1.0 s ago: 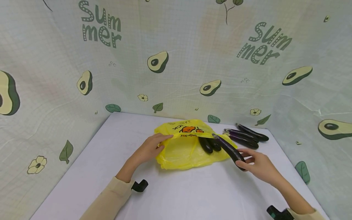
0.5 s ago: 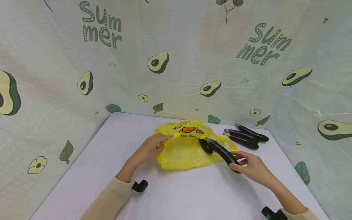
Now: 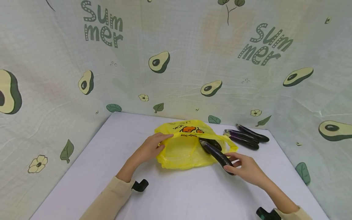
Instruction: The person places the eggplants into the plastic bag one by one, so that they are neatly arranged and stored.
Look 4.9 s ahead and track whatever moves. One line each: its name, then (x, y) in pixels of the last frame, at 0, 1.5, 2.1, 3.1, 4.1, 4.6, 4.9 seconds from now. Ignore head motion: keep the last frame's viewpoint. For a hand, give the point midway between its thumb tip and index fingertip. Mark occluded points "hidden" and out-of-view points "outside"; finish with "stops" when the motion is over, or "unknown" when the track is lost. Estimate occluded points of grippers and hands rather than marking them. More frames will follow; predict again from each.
long dark purple eggplant: (217, 155) (202, 147) (200, 146) (198, 144) stops
right hand: (226, 163) (206, 153) (205, 154) (204, 154) (202, 150) stops

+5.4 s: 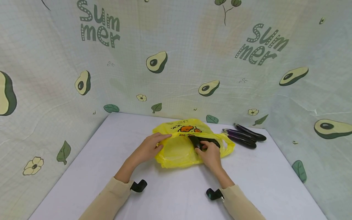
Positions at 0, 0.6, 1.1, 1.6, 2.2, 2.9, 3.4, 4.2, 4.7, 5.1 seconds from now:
right hand: (200, 147) (207, 148) (223, 142) (236, 138) (243, 139) (246, 142) (248, 145) (249, 149) stops

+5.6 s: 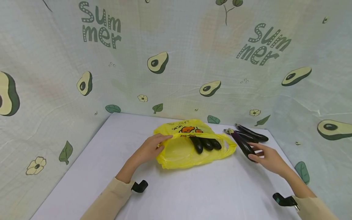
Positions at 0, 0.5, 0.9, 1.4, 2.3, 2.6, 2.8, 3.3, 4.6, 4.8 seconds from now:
long dark purple eggplant: (244, 146) (236, 147) (229, 151) (222, 153) (207, 154) (204, 153) (201, 152) (197, 149) (191, 146) (190, 145)
right hand: (250, 152) (244, 155) (237, 158) (231, 161) (215, 161) (209, 159) (207, 158) (202, 155) (196, 154) (195, 153)

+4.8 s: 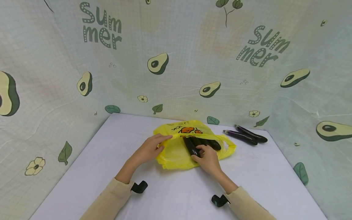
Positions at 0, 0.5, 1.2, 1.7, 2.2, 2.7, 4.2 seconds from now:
right hand: (195, 154) (195, 154) (193, 151) (192, 150) (193, 151) (206, 150) (241, 135)

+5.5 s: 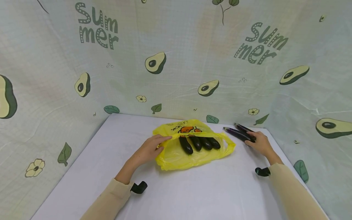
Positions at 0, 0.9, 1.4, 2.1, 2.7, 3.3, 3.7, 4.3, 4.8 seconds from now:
long dark purple eggplant: (240, 135) (240, 138) (239, 139) (235, 141) (228, 145) (211, 153) (201, 155) (188, 149) (184, 148)
right hand: (250, 138) (249, 142) (248, 144) (243, 148) (236, 152) (219, 160) (208, 161) (195, 157) (190, 156)

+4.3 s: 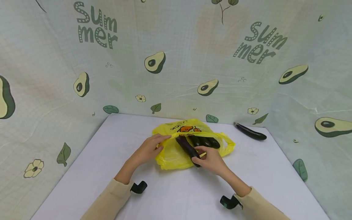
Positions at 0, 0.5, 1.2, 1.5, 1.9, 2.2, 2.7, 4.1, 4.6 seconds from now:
long dark purple eggplant: (188, 149) (184, 147) (182, 148) stops
right hand: (195, 156) (190, 155) (186, 155) (186, 155) (186, 156) (186, 155) (184, 152) (183, 149) (193, 149)

